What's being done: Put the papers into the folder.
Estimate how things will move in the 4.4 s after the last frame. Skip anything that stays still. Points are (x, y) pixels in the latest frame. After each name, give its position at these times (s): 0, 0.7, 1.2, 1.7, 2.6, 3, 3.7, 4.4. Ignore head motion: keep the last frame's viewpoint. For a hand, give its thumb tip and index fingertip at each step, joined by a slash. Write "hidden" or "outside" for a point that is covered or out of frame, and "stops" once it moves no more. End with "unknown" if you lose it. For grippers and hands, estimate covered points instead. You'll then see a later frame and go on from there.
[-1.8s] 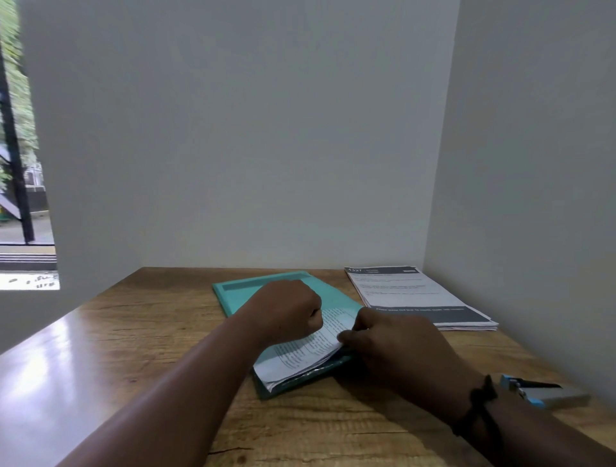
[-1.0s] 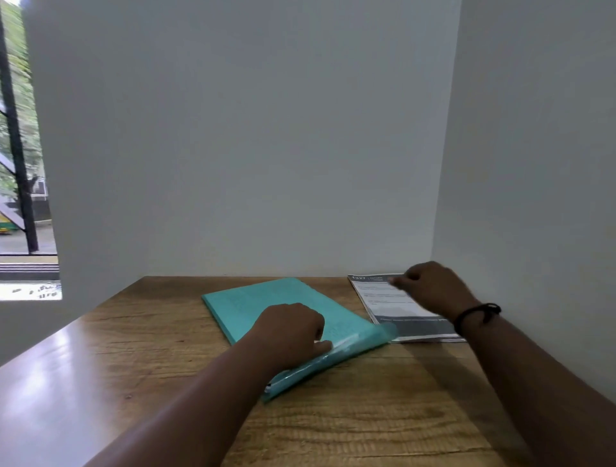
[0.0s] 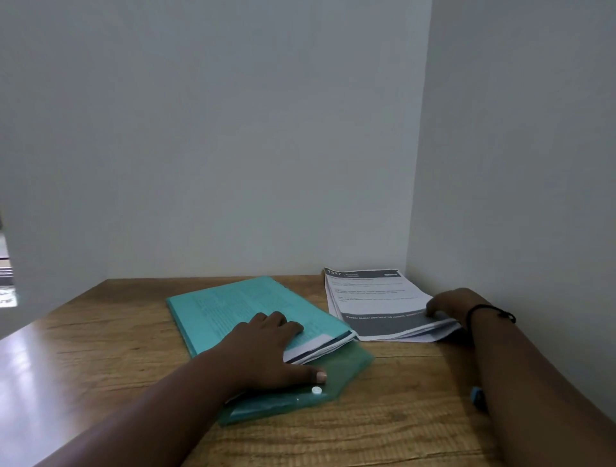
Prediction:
teal plastic folder: (258, 332) (252, 325) (227, 326) (227, 326) (227, 326) (227, 326) (233, 332) (221, 336)
printed paper stack with dark bands: (382, 302) (384, 283) (294, 227) (300, 242) (285, 251) (314, 281) (331, 286) (348, 411)
white printed paper stack: (258, 323) (256, 320) (255, 334) (255, 334) (255, 334) (252, 334) (248, 333) (240, 341)
left hand: (323, 376)/(305, 326) (318, 346)/(302, 320) (271, 262)/(273, 269) (259, 284)/(258, 259) (243, 280)/(249, 275) (247, 284)/(252, 289) (292, 367)/(287, 322) (273, 348)/(265, 328)
right hand: (430, 314)/(439, 312) (435, 287)/(433, 283) (351, 263)/(351, 254) (373, 237)/(366, 250) (383, 238)/(408, 249) (388, 289)/(366, 280) (428, 284)/(422, 286) (467, 392)/(443, 355)

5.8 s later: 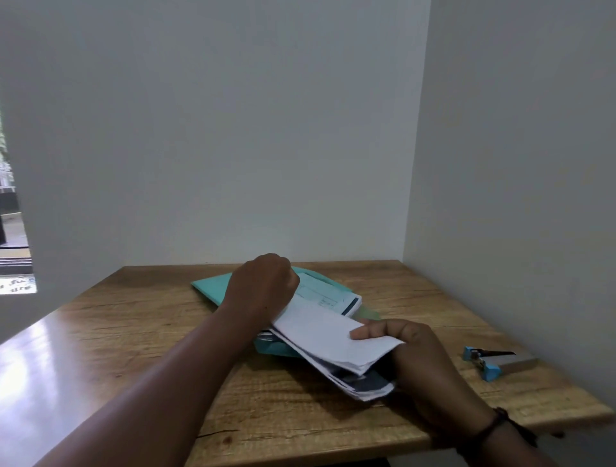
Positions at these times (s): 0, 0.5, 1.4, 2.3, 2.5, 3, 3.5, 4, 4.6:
printed paper stack with dark bands: (313, 332) (298, 320) (304, 323) (295, 317) (297, 315) (281, 312) (276, 308) (281, 309) (271, 302)
left hand: (285, 265)/(283, 276) (285, 260)/(280, 271) (296, 290)/(301, 285) (299, 286)/(297, 281) (301, 285)/(299, 281) (299, 292)/(293, 295) (304, 338)/(287, 301) (290, 353)/(297, 307) (296, 326)/(289, 324)
right hand: (361, 349)/(350, 339) (341, 308)/(334, 286) (361, 315)/(357, 327) (340, 359)/(314, 335) (333, 367)/(310, 341) (318, 327)/(303, 322) (344, 343)/(339, 339) (338, 373)/(327, 361) (291, 315)/(290, 314)

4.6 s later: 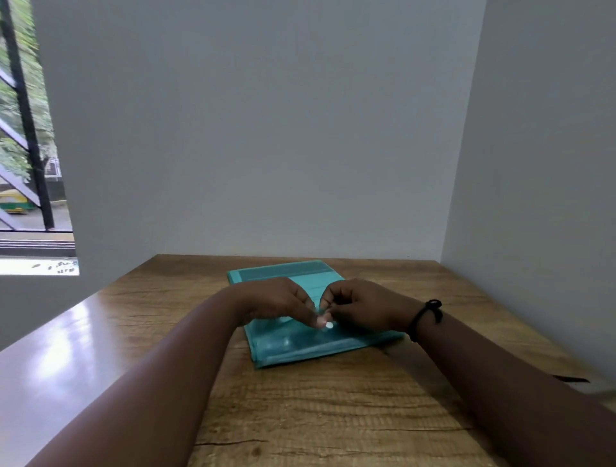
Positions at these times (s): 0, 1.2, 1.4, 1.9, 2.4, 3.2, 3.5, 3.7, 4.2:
teal plastic folder: (303, 306) (306, 305) (304, 305) (307, 305) (283, 313) (314, 330) (313, 330) (304, 333) (304, 333)
printed paper stack with dark bands: (303, 300) (305, 303) (304, 303) (307, 303) (283, 313) (314, 330) (313, 330) (304, 333) (304, 333)
left hand: (329, 329)/(320, 325) (306, 331)/(292, 324) (308, 331)/(293, 324) (288, 293)/(275, 286) (294, 308)/(264, 302) (324, 328)/(282, 285) (301, 320)/(274, 288) (284, 318)/(263, 293) (272, 315)/(253, 281)
right hand: (324, 315)/(322, 314) (316, 326)/(317, 320) (317, 324)/(324, 318) (303, 322)/(312, 303) (315, 316)/(322, 316) (327, 295)/(342, 276) (328, 305)/(349, 286) stops

